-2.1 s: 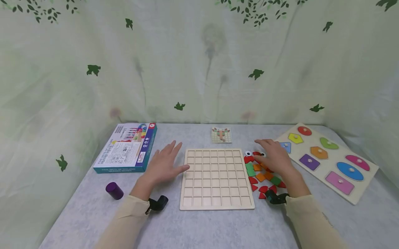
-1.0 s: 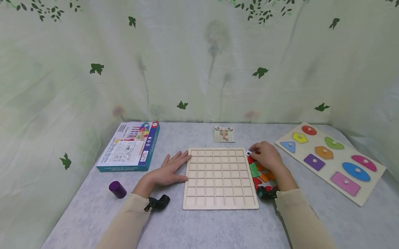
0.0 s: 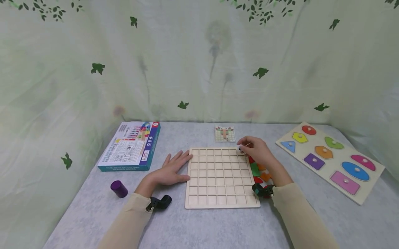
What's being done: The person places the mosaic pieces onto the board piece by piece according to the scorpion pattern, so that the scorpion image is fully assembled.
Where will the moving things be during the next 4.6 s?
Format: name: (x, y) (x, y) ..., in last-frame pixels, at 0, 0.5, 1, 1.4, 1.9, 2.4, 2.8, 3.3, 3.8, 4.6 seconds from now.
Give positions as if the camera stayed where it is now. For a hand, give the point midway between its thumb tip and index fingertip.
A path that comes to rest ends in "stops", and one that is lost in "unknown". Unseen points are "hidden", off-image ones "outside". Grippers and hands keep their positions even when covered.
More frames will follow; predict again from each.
white eye tile: (241, 149) (224, 149) (215, 150) (211, 151) stops
right hand: (232, 146) (218, 147) (208, 148) (204, 149) (203, 150) (205, 152) (207, 155) (223, 150) (245, 145) (257, 151)

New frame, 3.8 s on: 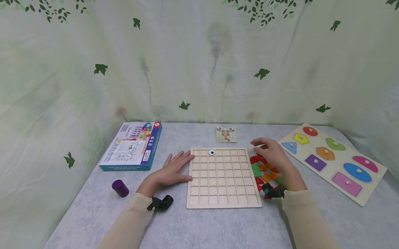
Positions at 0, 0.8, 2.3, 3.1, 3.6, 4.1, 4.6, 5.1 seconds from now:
white eye tile: (268, 154) (267, 153) (266, 153) (257, 147) (248, 149) (240, 150) (232, 152) (230, 152)
right hand: (246, 146) (259, 152) (260, 151) (250, 146) (243, 148) (233, 151) (226, 152) (226, 152)

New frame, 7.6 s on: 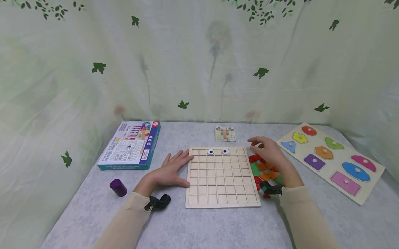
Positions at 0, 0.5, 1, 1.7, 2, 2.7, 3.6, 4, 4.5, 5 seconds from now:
red quarter-circle tile: (260, 153) (260, 153) (258, 153) (257, 150) (256, 146) (248, 146) (236, 150) stops
right hand: (243, 144) (250, 148) (251, 151) (251, 150) (250, 146) (242, 144) (231, 148) (229, 149) stops

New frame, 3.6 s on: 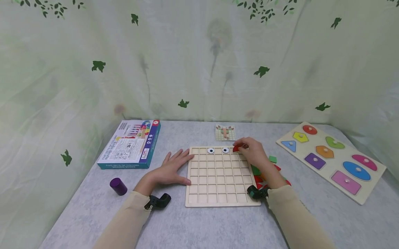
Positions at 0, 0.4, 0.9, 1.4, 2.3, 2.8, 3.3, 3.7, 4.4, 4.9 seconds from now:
right hand: (231, 147) (229, 148) (229, 148) (229, 149) (234, 150) (246, 148) (248, 155) (248, 156) (249, 154) (248, 151)

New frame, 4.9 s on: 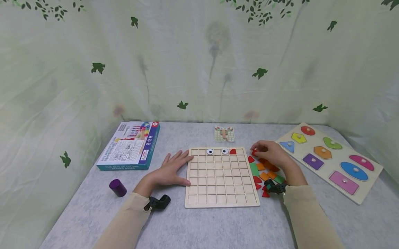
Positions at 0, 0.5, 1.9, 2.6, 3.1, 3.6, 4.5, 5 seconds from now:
red quarter-circle tile: (254, 151) (251, 151) (242, 156) stops
right hand: (246, 152) (243, 152) (235, 156) (235, 156) (239, 153) (246, 160) (250, 161) (249, 163)

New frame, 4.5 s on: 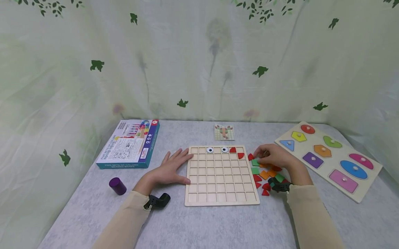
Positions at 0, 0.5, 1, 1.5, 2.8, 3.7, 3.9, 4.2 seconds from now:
green square tile: (255, 163) (255, 162) (255, 161) (253, 159) (248, 153) (236, 156) stops
right hand: (250, 159) (249, 162) (250, 160) (248, 159) (243, 150) (229, 155) stops

